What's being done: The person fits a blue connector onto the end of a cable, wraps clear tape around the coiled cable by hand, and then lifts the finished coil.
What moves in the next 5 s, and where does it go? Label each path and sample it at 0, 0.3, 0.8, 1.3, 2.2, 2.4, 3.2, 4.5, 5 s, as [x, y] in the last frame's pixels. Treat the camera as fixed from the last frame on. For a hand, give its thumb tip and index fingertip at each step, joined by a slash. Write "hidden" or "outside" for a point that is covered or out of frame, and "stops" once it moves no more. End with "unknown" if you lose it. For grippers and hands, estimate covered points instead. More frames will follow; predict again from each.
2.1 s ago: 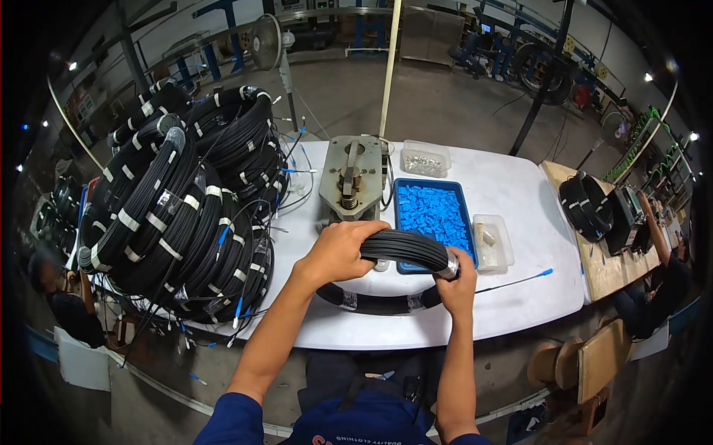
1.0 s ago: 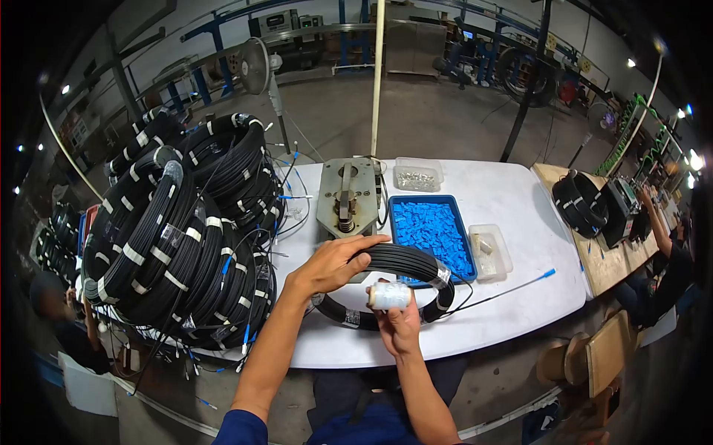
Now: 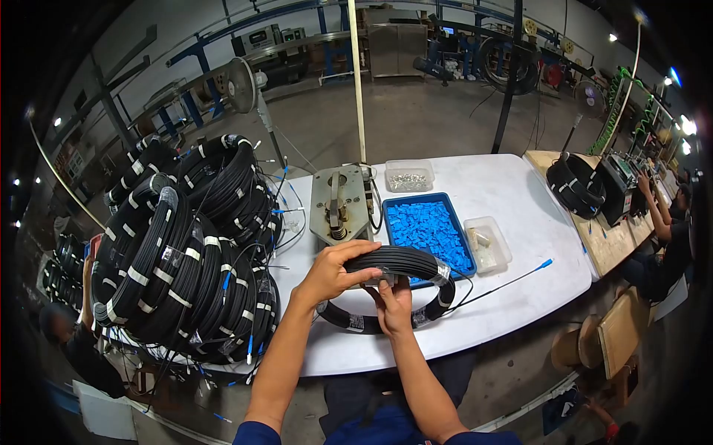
black cable coil with blue connectors: [392, 260] [391, 267] [384, 268] [383, 267] [377, 274] [380, 269] [359, 265] [387, 255] [386, 259]
roll of clear tape: [379, 280] [377, 266] [375, 244] [372, 241] [363, 246] [364, 239] [369, 256] [372, 292] hidden
left hand: [376, 276]/[377, 247] [374, 282]/[377, 253] [368, 289]/[373, 256] [372, 287]/[373, 258] [369, 293]/[370, 263] [372, 288]/[370, 255] [369, 275]/[369, 251] [371, 272]/[382, 241] [373, 283]/[383, 243]
right hand: [379, 282]/[387, 261] [375, 269]/[380, 251] [389, 255]/[385, 230] [388, 253]/[381, 226] [403, 279]/[399, 263] [371, 242]/[371, 226] [368, 261]/[379, 244] [374, 281]/[372, 282] [375, 271]/[374, 259]

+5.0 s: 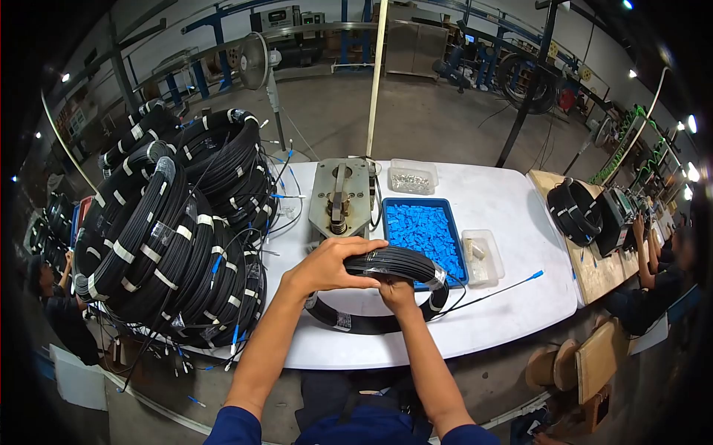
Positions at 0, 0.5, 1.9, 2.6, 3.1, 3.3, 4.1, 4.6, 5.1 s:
black cable coil with blue connectors: [388, 263] [387, 264] [383, 265] [378, 263] [370, 262] [368, 244] [385, 253] stops
roll of clear tape: hidden hidden [373, 238] [372, 222] [375, 238] [369, 261] [383, 280] [385, 292] [389, 298]
left hand: [372, 285]/[387, 245] [369, 278]/[378, 246] [367, 239]/[364, 232] [377, 290]/[350, 218] [376, 278]/[366, 239] [363, 264]/[368, 227] [375, 269]/[385, 237] [379, 272]/[386, 239] [382, 271]/[383, 237]
right hand: [372, 272]/[372, 259] [372, 281]/[375, 265] [408, 264]/[409, 258] [368, 220]/[378, 220] [375, 242]/[376, 228] [369, 275]/[373, 246] [384, 265]/[387, 268] [383, 270]/[388, 273] [387, 275]/[386, 272]

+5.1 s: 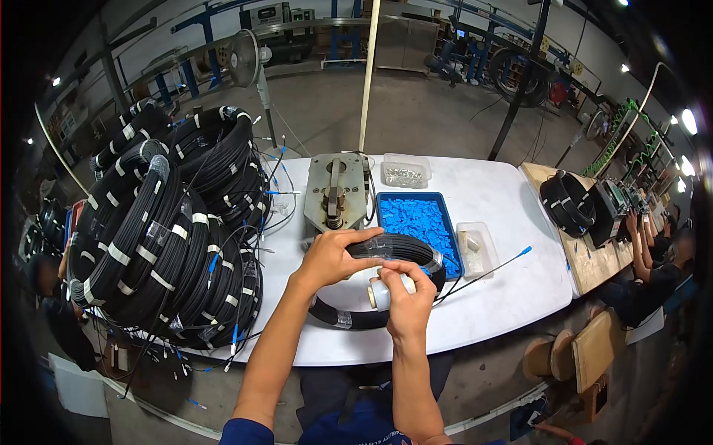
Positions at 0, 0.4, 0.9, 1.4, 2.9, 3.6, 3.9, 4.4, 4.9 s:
black cable coil with blue connectors: [385, 247] [384, 243] [379, 263] [383, 270] [389, 278] [391, 280] [395, 273] [390, 259] [390, 259]
roll of clear tape: [389, 291] [384, 314] [378, 274] [373, 243] [407, 214] hidden hidden hidden [370, 280]
left hand: [381, 265]/[380, 231] [377, 262]/[375, 230] [374, 287]/[371, 242] [376, 291]/[374, 250] [383, 298]/[384, 258] [386, 300]/[390, 261] [389, 290]/[392, 255] [376, 266]/[376, 242] [370, 269]/[374, 235]
right hand: [385, 268]/[384, 266] [382, 294]/[387, 287] [365, 270]/[367, 261] [365, 246]/[368, 237] [411, 206]/[408, 207] [390, 249]/[389, 245] [369, 265]/[366, 262] [355, 268]/[358, 255] [419, 308]/[430, 304]

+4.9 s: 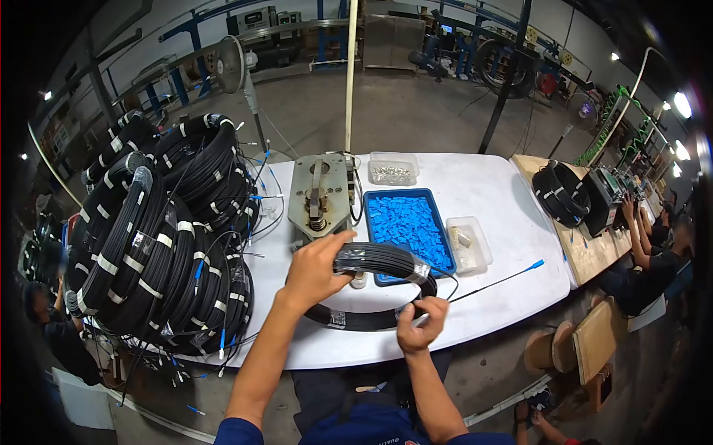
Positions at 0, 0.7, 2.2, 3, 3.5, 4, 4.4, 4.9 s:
black cable coil with blue connectors: [372, 258] [337, 265] [346, 251] [353, 257] [347, 262] [339, 257] [347, 269] [358, 271]
left hand: [353, 270]/[354, 234] [303, 284]/[296, 250] [302, 283]/[300, 277] [297, 296]/[293, 293] [295, 306]/[293, 303] [292, 308]/[290, 304] [294, 311]/[289, 299] [306, 308]/[296, 279]
right hand: [406, 307]/[417, 303] [390, 303]/[430, 283] [401, 277]/[408, 249] [401, 303]/[405, 296] [394, 310]/[399, 302] [390, 307]/[395, 302] [393, 315]/[402, 303] [415, 319]/[432, 293]

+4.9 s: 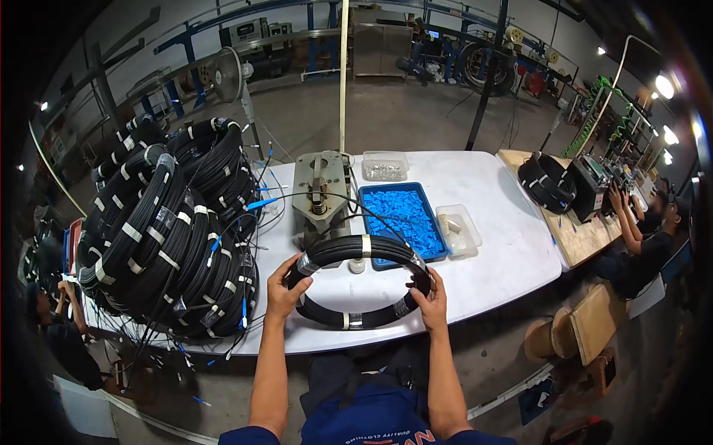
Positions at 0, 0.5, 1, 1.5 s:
black cable coil with blue connectors: [356, 247] [360, 266] [466, 210] [520, 55]
left hand: [311, 281]/[301, 257] [296, 304]/[292, 291] [397, 252]/[381, 225] [473, 88]/[463, 74]
right hand: [411, 291]/[425, 267] [398, 311]/[414, 290] [495, 288]/[510, 272] [555, 139]/[562, 132]

